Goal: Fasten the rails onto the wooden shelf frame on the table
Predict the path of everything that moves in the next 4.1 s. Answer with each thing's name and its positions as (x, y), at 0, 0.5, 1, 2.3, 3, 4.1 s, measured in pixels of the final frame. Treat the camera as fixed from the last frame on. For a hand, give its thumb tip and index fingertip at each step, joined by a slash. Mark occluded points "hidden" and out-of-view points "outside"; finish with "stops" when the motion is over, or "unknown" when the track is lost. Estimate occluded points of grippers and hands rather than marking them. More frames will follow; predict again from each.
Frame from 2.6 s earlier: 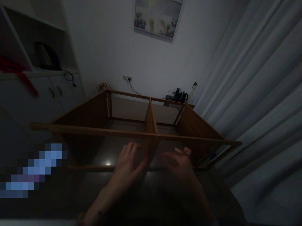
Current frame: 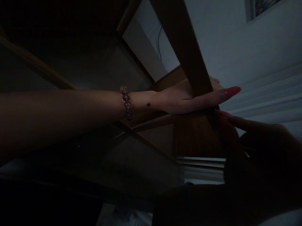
small metal screw: (218, 112) (206, 108) (202, 111) hidden hidden hidden
left hand: (239, 88)/(199, 108) (233, 95)/(192, 105) (224, 100)/(190, 107) (224, 100)/(191, 107) (219, 102)/(189, 109) (214, 119)/(187, 106)
right hand: (226, 120)/(219, 118) (213, 117)/(211, 126) (209, 117)/(208, 130) (214, 106)/(207, 121) (214, 103)/(207, 119) (242, 120)/(240, 111)

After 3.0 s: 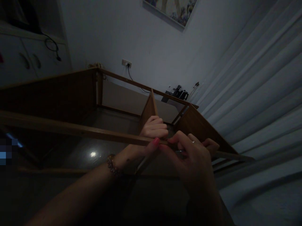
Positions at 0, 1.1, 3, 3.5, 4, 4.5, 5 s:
small silver hex key: (180, 151) hidden hidden hidden hidden (162, 153) (162, 150)
left hand: (161, 140)/(159, 141) (158, 160)/(155, 142) (171, 146)/(167, 137) (171, 146)/(170, 137) (164, 149)/(159, 142) (162, 145)/(157, 141) (161, 144)/(157, 142)
right hand: (161, 140)/(170, 147) (181, 144)/(182, 134) unknown

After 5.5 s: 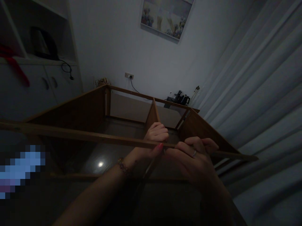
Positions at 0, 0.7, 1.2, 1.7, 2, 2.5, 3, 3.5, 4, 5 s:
small silver hex key: (165, 151) (165, 151) (165, 150) (165, 150) (164, 149) (172, 160) (154, 158) (166, 147) (171, 138) (171, 150)
left hand: (164, 146)/(161, 145) (164, 145)/(161, 145) (165, 146)/(161, 145) (164, 145)/(161, 145) (163, 144)/(162, 147) (149, 149)/(155, 138) (150, 154)/(147, 166) (164, 139)/(156, 150) (173, 143)/(168, 134) (165, 148)/(167, 142)
right hand: (169, 153)/(167, 157) (173, 150)/(166, 154) (167, 152)/(169, 158) (165, 153)/(165, 164) (161, 150)/(163, 154) (161, 151)/(171, 145) (160, 151)/(160, 151) (163, 148)/(161, 152) (168, 146)/(174, 132) (179, 151)/(178, 144)

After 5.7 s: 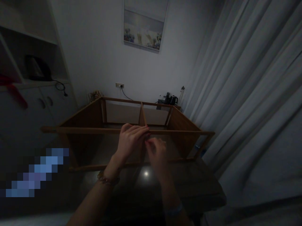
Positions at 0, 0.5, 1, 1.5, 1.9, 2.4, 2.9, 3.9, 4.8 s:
small silver hex key: (149, 140) hidden hidden hidden hidden hidden hidden hidden (149, 132)
left hand: (148, 132)/(149, 129) (148, 132)/(149, 130) (148, 133)/(151, 127) (147, 132)/(150, 129) (148, 133)/(150, 128) (148, 134)/(150, 128) (141, 129)/(148, 129) (143, 140)/(147, 126) (147, 132)/(146, 128)
right hand: (147, 141)/(146, 144) (148, 145)/(145, 141) (147, 140)/(146, 139) (148, 138)/(146, 141) (146, 140)/(147, 140) (144, 137)/(147, 139) (144, 137)/(144, 141) (144, 133)/(136, 129) (147, 132)/(153, 138)

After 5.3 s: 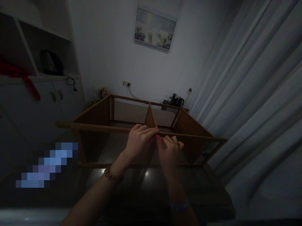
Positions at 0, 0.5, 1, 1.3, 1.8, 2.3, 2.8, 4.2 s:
left hand: (157, 134)/(159, 131) (158, 135)/(159, 131) (153, 136)/(159, 131) (146, 141)/(158, 129) (155, 141)/(157, 131) (157, 136)/(156, 129) (157, 138)/(158, 130) (162, 138)/(160, 135)
right hand: (157, 137)/(157, 143) (163, 144)/(157, 145) (154, 140)/(155, 143) (153, 137)/(151, 140) (154, 134)/(152, 131) (157, 133)/(162, 129) (156, 137)/(165, 135) (158, 138)/(158, 134)

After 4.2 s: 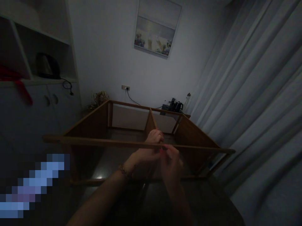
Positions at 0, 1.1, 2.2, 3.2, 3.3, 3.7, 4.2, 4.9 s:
small silver hex key: (163, 148) (163, 150) (164, 143) (163, 149) (163, 144) (162, 146) (161, 149) (151, 156)
right hand: (161, 151)/(162, 146) (163, 155)/(159, 153) (161, 147)/(165, 139) (161, 149)/(166, 153) (161, 150)/(164, 144) (157, 151)/(156, 152) (162, 156)/(156, 148) (156, 153)/(155, 156)

